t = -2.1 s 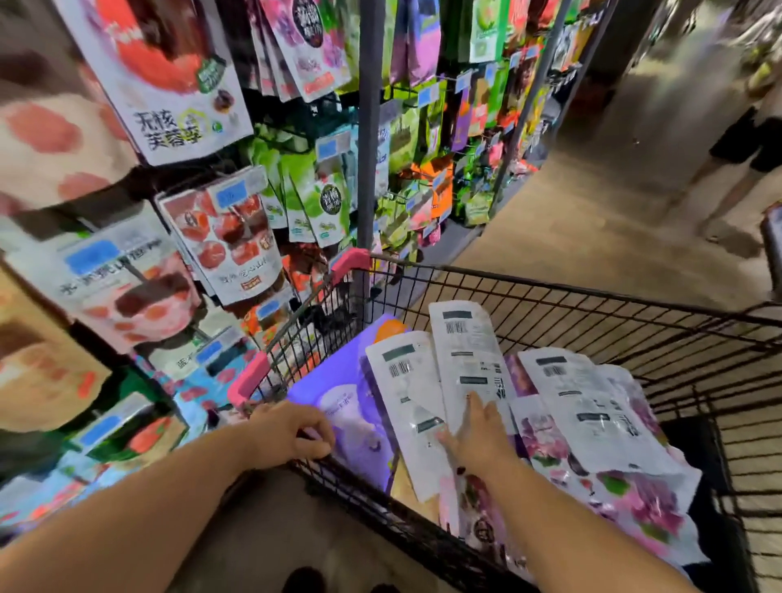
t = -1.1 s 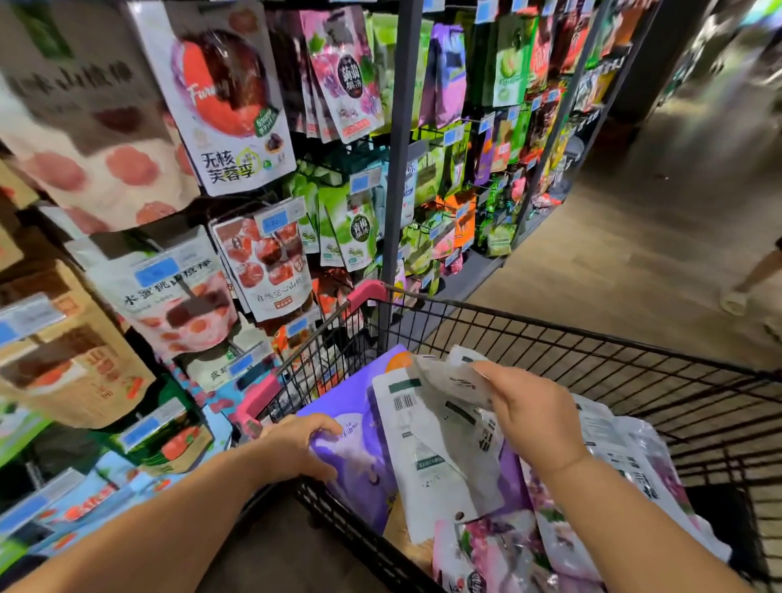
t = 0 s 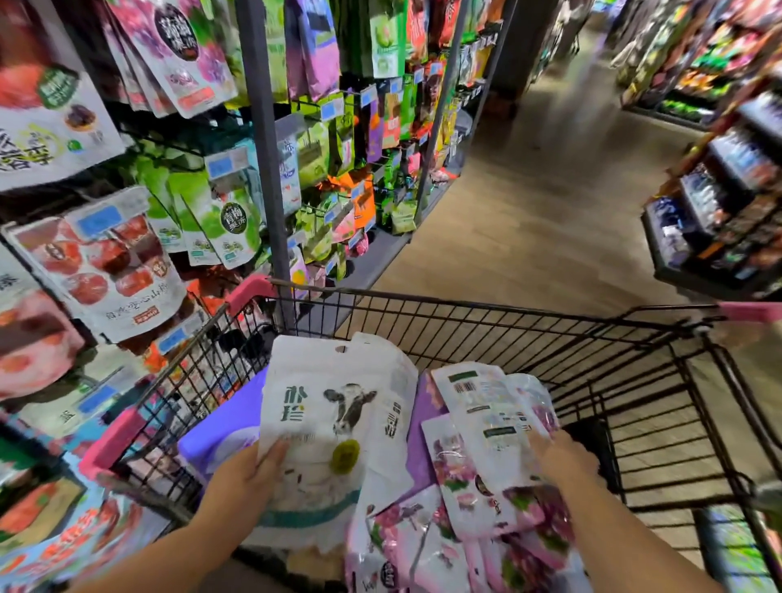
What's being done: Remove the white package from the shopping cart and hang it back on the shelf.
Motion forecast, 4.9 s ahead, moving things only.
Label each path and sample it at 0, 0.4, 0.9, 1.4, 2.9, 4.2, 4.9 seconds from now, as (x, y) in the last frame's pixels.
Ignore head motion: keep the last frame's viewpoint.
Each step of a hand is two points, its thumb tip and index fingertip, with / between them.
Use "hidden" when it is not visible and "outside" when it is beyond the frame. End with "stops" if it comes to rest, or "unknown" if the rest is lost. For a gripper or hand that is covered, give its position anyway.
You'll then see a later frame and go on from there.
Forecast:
white cow-print candy pouch: (315, 440) (315, 437) (314, 432) (295, 416) outside hidden hidden
white cow-print candy pouch: (491, 422) (450, 412) (426, 387) (405, 349) (250, 294) hidden hidden
left hand: (285, 440)/(288, 456) (284, 441)/(294, 447) (281, 435)/(291, 439) (263, 423)/(275, 439) outside unknown
right hand: (528, 435)/(549, 440) (460, 452)/(494, 418) (447, 432)/(431, 407) (430, 357)/(432, 369) (277, 326)/(294, 298) unknown

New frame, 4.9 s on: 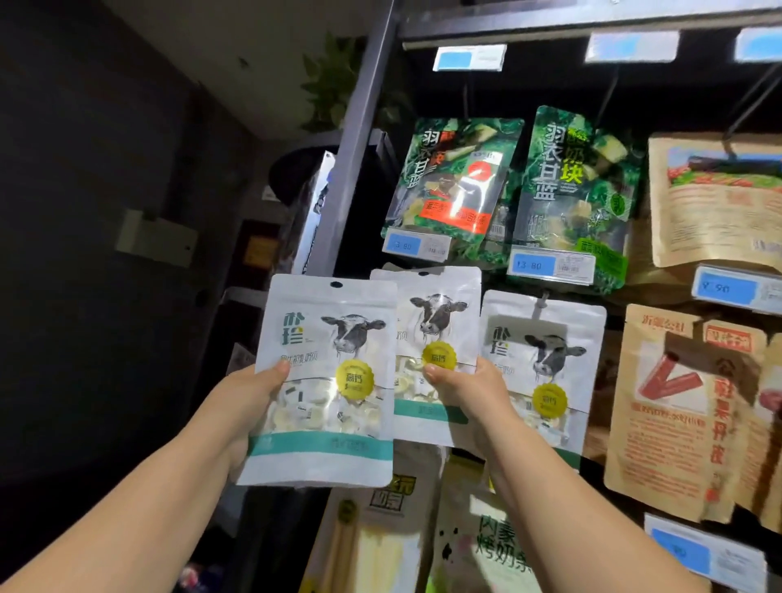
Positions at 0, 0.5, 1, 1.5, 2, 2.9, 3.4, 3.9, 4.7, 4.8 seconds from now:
white cow-print candy pouch: (324, 381) (339, 359) (390, 344) (398, 345) (404, 344) (410, 346) hidden hidden hidden hidden
white cow-print candy pouch: (428, 355) (431, 349) (455, 334) hidden hidden hidden hidden hidden hidden hidden
left hand: (295, 360)/(305, 371) (314, 339)/(322, 349) (367, 324)/(371, 336) (378, 329)/(381, 340) (382, 333)/(383, 344) (488, 419)/(475, 402) outside unknown
right hand: (419, 367)/(439, 363) (419, 349)/(433, 355) (461, 325)/(469, 314) (423, 341)/(447, 314) (417, 358)/(449, 331) (507, 423)/(501, 443) outside unknown

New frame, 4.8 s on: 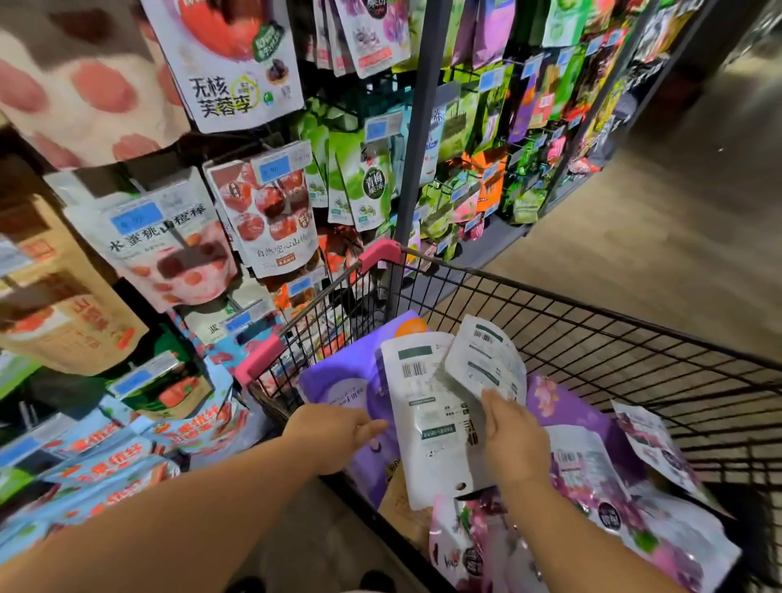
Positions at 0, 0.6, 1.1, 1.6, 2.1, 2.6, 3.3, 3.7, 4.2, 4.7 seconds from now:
white cow-print candy pouch: (486, 367) (457, 367) (394, 354) (353, 344) (366, 344) (359, 345) (399, 361) (387, 349) (392, 356) (397, 360)
white cow-print candy pouch: (430, 418) (430, 418) (430, 418) (439, 415) (466, 415) (510, 411) (472, 411) (492, 407) (520, 404) (505, 403)
left hand: (385, 424)/(364, 432) (424, 420)/(394, 326) (341, 390)/(344, 365) (329, 353)/(333, 357) (333, 356)/(338, 367) (329, 410)/(330, 385) (366, 372)/(369, 390) (346, 352)/(350, 358) (365, 358)/(360, 370) (363, 361)/(367, 372)
right hand: (492, 411)/(477, 402) (520, 321)/(509, 325) (515, 327)/(500, 333) (458, 429)/(481, 399) (485, 402)/(474, 384) (531, 394)/(514, 391) (488, 397)/(496, 396) (520, 366)/(532, 388) (540, 391)/(553, 380) (510, 425)/(519, 410)

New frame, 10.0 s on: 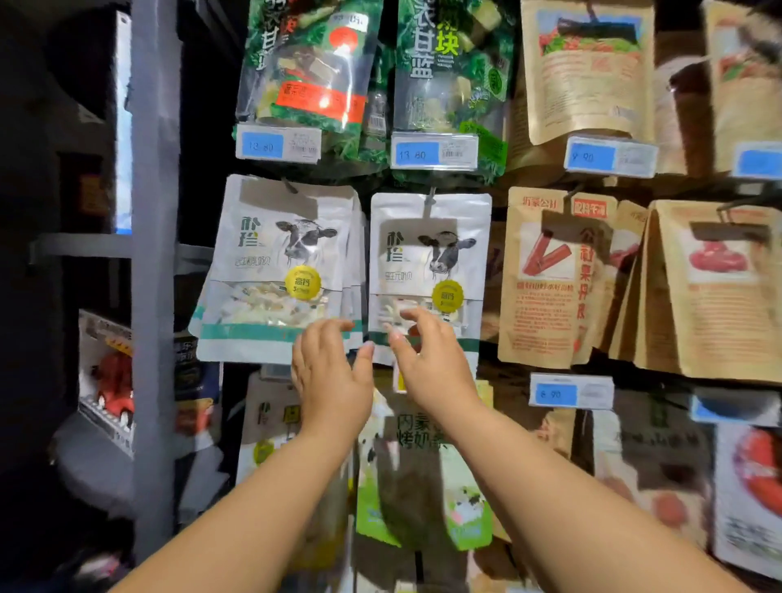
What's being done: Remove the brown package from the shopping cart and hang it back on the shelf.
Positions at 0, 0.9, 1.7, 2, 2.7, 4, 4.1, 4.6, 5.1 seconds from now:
left hand: (363, 342)/(347, 328) outside outside outside outside outside outside outside outside

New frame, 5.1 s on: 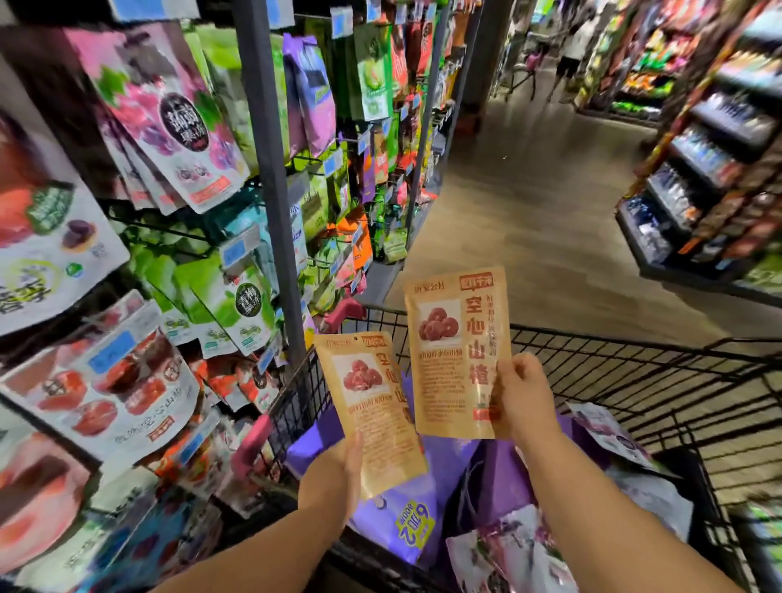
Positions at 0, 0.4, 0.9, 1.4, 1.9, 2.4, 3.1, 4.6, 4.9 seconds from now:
brown hawthorn snack pouch: (371, 412) (319, 334) (82, 238) hidden hidden hidden hidden hidden hidden
brown hawthorn snack pouch: (459, 355) (429, 282) (269, 166) outside hidden hidden hidden hidden hidden
left hand: (358, 432)/(364, 449) (297, 366)/(315, 367) (3, 298)/(83, 283) unknown
right hand: (500, 359)/(504, 374) (469, 282)/(473, 291) (337, 160)/(340, 188) outside unknown

